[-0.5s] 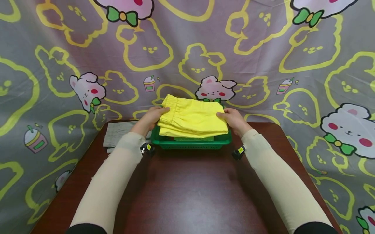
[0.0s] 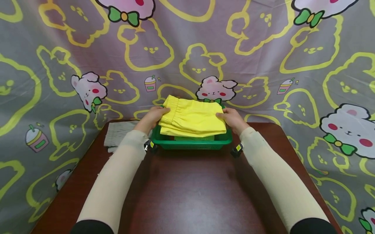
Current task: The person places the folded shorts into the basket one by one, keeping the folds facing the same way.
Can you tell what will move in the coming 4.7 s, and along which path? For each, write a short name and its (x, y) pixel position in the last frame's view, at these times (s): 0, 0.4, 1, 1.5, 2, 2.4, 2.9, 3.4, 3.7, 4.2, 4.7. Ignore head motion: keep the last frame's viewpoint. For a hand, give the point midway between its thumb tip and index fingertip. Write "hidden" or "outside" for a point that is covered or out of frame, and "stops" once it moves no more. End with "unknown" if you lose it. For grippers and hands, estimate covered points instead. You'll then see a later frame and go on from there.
folded yellow shorts: (193, 117) (194, 118) (193, 120) (192, 122) stops
left hand: (169, 110) (167, 110) (167, 112) (166, 117) (168, 119) (167, 122) (168, 124) (169, 126) (169, 128) (171, 129) (170, 124)
right hand: (217, 113) (218, 114) (218, 116) (217, 115) (217, 115) (217, 117) (217, 116) (216, 117) (216, 118) stops

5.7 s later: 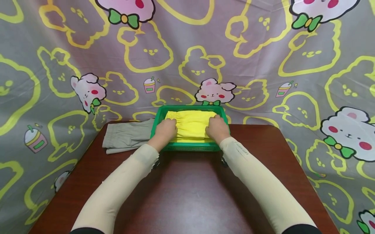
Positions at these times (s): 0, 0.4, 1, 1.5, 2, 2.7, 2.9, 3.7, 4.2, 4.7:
left hand: (174, 127) (177, 129) (173, 133) (164, 142) (159, 146) (144, 148) (141, 147) (128, 142) (127, 136) (126, 136)
right hand: (210, 126) (207, 126) (204, 131) (200, 135) (197, 139) (180, 145) (176, 149) (160, 161) (157, 161) (155, 159)

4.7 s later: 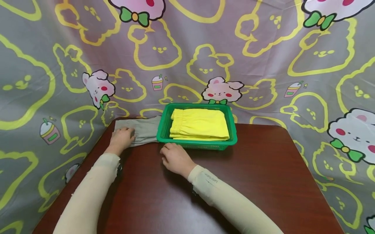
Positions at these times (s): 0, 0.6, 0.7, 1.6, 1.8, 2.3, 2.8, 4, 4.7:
folded grey shorts: (138, 131) (138, 131) (138, 131) (137, 137) (137, 137) (138, 140) (137, 142) (136, 148) (135, 152)
left hand: (133, 133) (133, 137) (134, 137) (131, 143) (131, 143) (131, 145) (130, 147) (128, 156) (127, 160)
right hand: (162, 156) (158, 155) (158, 155) (152, 154) (150, 152) (147, 151) (149, 154) (149, 161) (148, 166)

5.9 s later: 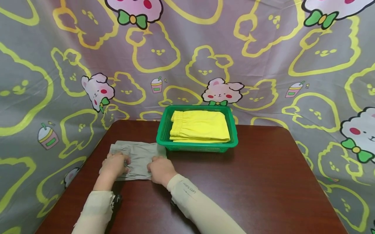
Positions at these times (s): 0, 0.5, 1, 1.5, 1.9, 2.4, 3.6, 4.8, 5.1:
folded grey shorts: (137, 160) (138, 162) (138, 164) (140, 166) (141, 167) (144, 169) (153, 171) (164, 171) (167, 171)
left hand: (129, 169) (130, 171) (131, 172) (133, 174) (134, 175) (137, 177) (146, 179) (158, 178) (161, 179)
right hand: (151, 175) (152, 177) (154, 179) (156, 181) (157, 182) (161, 184) (171, 188) (183, 187) (186, 187)

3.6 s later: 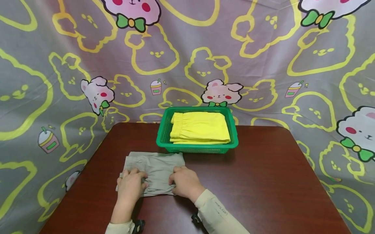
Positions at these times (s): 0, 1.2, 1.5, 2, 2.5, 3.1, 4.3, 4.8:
folded grey shorts: (154, 173) (164, 172) (167, 172) (171, 173) (175, 173) (182, 173) (190, 173) (196, 174)
left hand: (147, 181) (159, 180) (162, 180) (166, 180) (170, 181) (177, 181) (185, 181) (192, 180)
right hand: (171, 189) (184, 188) (187, 188) (191, 187) (195, 188) (203, 189) (211, 190) (218, 190)

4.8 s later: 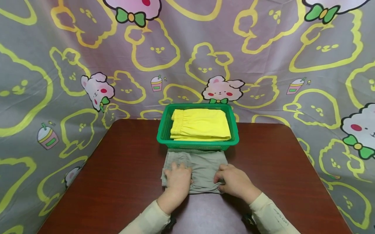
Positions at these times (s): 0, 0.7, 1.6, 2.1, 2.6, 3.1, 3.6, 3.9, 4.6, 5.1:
left hand: (192, 177) (193, 178) (175, 164) (172, 158) (173, 162) (173, 162) (175, 165) stops
right hand: (218, 187) (221, 188) (221, 175) (228, 165) (229, 172) (228, 170) (227, 170) (226, 169) (226, 169) (222, 172)

